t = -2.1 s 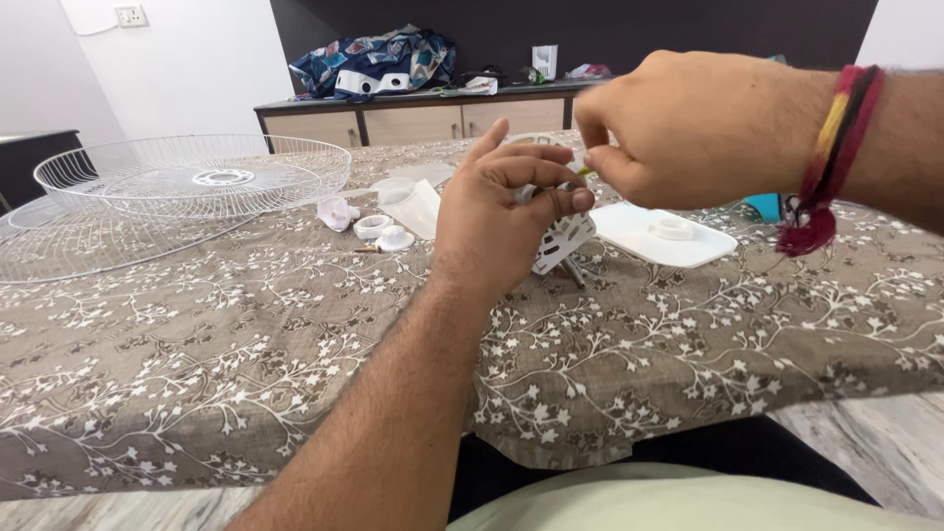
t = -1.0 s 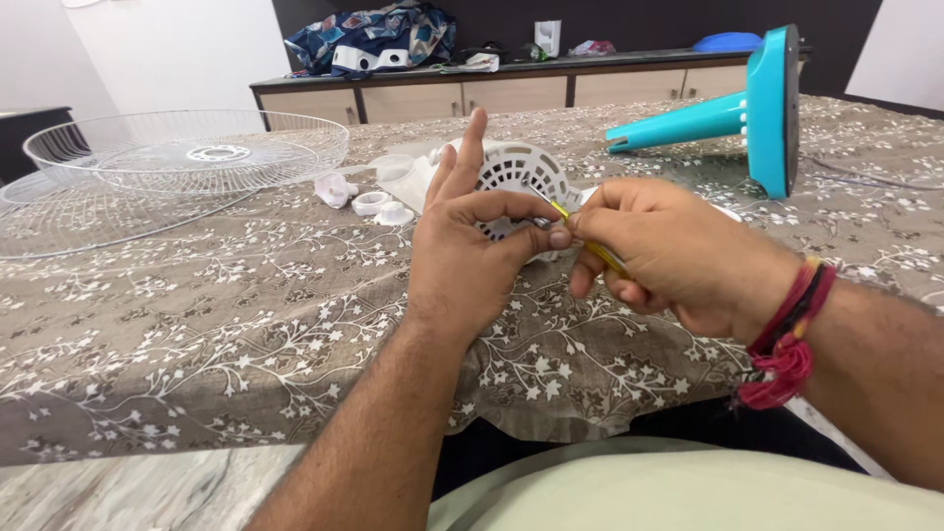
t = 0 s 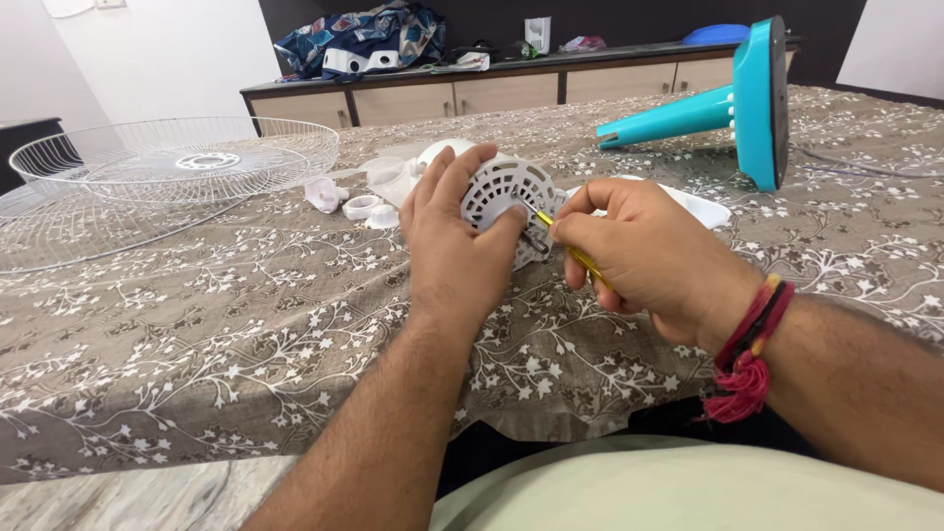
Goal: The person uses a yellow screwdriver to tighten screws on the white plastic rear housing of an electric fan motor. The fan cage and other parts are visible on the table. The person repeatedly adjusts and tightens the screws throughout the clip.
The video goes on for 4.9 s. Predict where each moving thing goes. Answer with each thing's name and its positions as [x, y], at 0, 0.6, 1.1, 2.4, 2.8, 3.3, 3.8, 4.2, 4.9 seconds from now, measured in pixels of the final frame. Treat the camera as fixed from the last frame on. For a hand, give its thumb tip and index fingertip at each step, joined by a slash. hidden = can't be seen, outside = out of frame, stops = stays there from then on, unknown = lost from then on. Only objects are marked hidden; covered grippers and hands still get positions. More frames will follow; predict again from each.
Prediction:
yellow screwdriver: [566, 240] [548, 226] [589, 242] [564, 164] [562, 178] [555, 173] [552, 172] [545, 164] [572, 154]
left hand: [517, 213]/[490, 152] [500, 208]/[483, 170] [497, 205]/[481, 162] [501, 205]/[497, 153] [505, 205]/[497, 153] [501, 206]/[497, 154] [492, 207]/[496, 153] [493, 209]/[497, 152] [514, 202]/[525, 187]
right hand: [558, 227]/[555, 239] [559, 231]/[541, 211] [573, 230]/[558, 229] [513, 194]/[529, 188] [519, 202]/[523, 203] [514, 199]/[521, 204] [512, 197]/[523, 202] [516, 201]/[533, 200] [530, 179]/[528, 185]

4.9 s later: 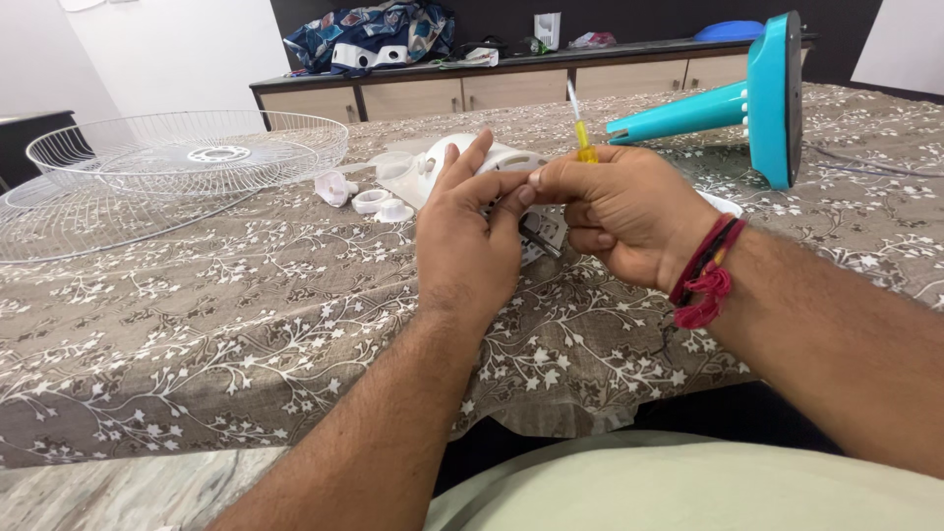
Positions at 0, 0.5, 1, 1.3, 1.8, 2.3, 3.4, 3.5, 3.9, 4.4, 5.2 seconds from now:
fan motor with white plastic housing: [510, 180] [517, 198] [534, 173] [538, 179] [530, 205] [531, 199] [514, 181] [514, 181] [517, 182] [511, 165] [549, 185]
yellow screwdriver: [584, 146] [550, 227] [572, 218] [569, 229] [694, 209] hidden hidden hidden hidden hidden hidden
left hand: [525, 194]/[536, 179] [469, 168]/[486, 158] [503, 100]/[520, 112] [505, 114]/[520, 121] [482, 156]/[499, 158] [480, 151]/[499, 155] [505, 131]/[515, 130] [505, 135]/[515, 137] [499, 138]/[509, 136] [495, 111]/[505, 117] [553, 122]/[561, 133]
right hand: [541, 171]/[539, 177] [531, 224]/[526, 250] [549, 196]/[540, 196] [546, 190]/[535, 213] [655, 203]/[642, 217] [737, 201]/[741, 172] [530, 169]/[519, 179] [533, 175]/[524, 182] [526, 174]/[529, 188] [519, 158]/[526, 160] [566, 145]/[569, 152]

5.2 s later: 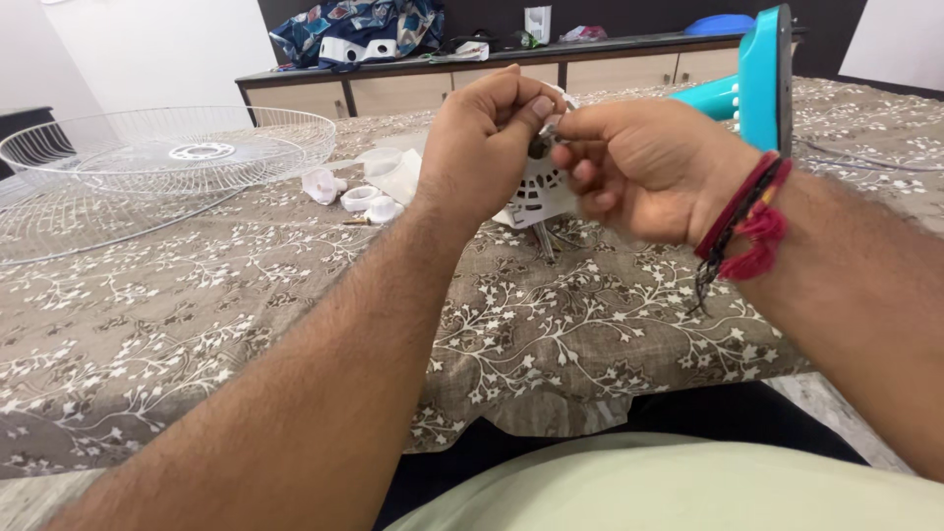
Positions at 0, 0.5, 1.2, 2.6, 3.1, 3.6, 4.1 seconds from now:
fan motor with white plastic housing: [540, 170] [549, 165] [561, 163] [557, 162] stops
left hand: [543, 105]/[551, 117] [564, 98]/[556, 117] [592, 137]/[586, 117] [577, 141]/[568, 128] stops
right hand: [557, 127]/[559, 135] [567, 103]/[570, 97] [590, 132]/[587, 136] [584, 153]/[585, 143] [586, 150]/[588, 140] [579, 145]/[583, 136] [579, 145]/[583, 133]

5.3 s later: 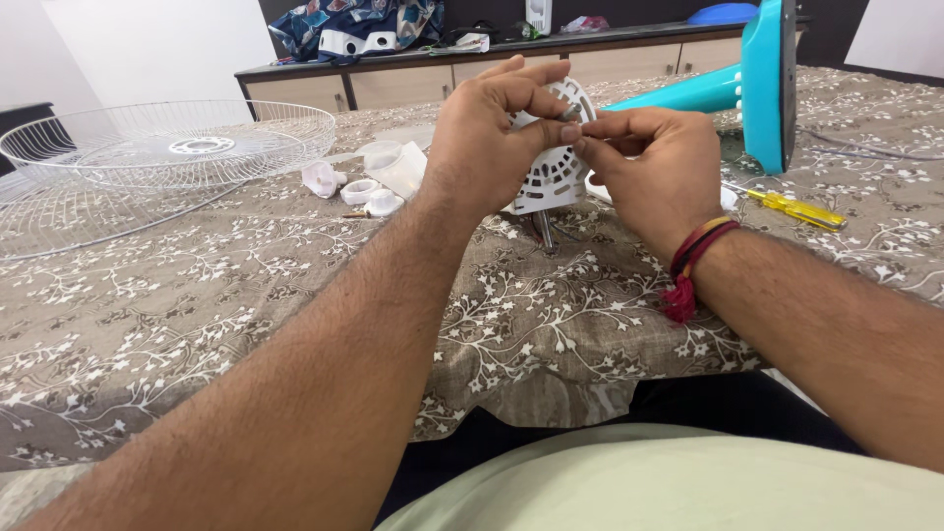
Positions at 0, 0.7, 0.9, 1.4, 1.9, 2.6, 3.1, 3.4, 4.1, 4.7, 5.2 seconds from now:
right hand: [575, 141]/[582, 135] [565, 173]/[556, 172] [564, 174]/[564, 172] [552, 169]/[560, 169] [546, 168]/[556, 173] [550, 167]/[555, 166] [551, 168]/[556, 172] [550, 164]/[553, 163] [544, 167]/[551, 167] [540, 168]/[583, 130] [539, 163]/[587, 126]

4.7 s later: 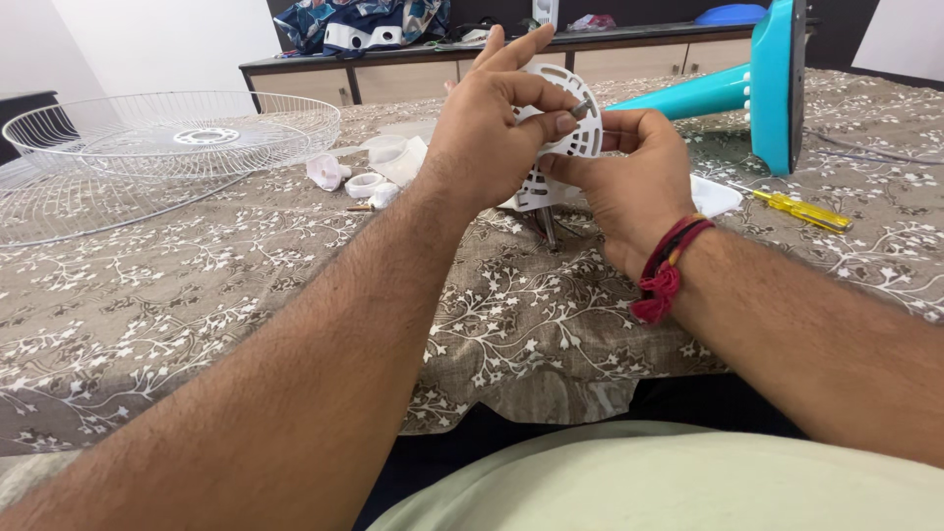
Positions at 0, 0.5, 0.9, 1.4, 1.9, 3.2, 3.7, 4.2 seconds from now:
yellow screwdriver: [798, 208] [798, 208] [798, 208] [798, 208] [798, 208] hidden [771, 198] [662, 156]
left hand: [570, 121]/[577, 117] [577, 124]/[583, 112] [572, 122]/[582, 117] [572, 126]/[577, 118] [538, 165]/[578, 106] [546, 161]/[573, 102] stops
right hand: [546, 163]/[589, 124] [544, 157]/[593, 120] [548, 157]/[595, 118] [548, 159]/[592, 124] [557, 152]/[577, 128] [629, 160]/[628, 152] [781, 207]/[765, 195] [641, 166]/[638, 150]

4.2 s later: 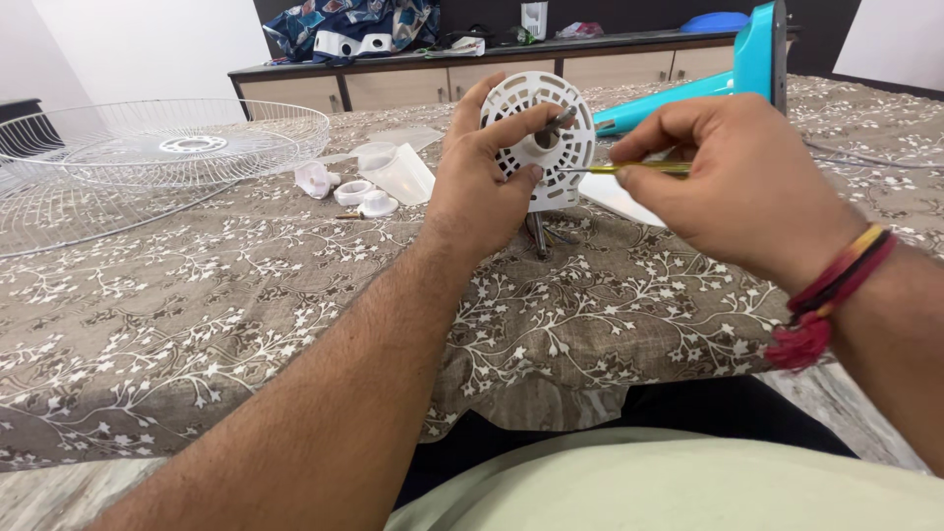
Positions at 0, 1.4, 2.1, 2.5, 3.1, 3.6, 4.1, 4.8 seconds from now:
yellow screwdriver: [649, 168] [597, 150] [600, 139] [580, 146] [572, 147] [600, 132] [588, 152] [574, 160]
left hand: [537, 173]/[557, 110] [534, 176]/[564, 109] [528, 178]/[566, 106] [517, 181]/[560, 112] [518, 185]/[559, 115] [521, 175]/[567, 113] [512, 176]/[555, 117] [543, 138]/[555, 120]
right hand: [629, 176]/[626, 161] [595, 168]/[614, 147] [588, 154]/[609, 132] [590, 127]/[617, 149] [604, 129]/[623, 144] [604, 149]/[615, 133] [593, 130]/[619, 167] [591, 139]/[637, 166]

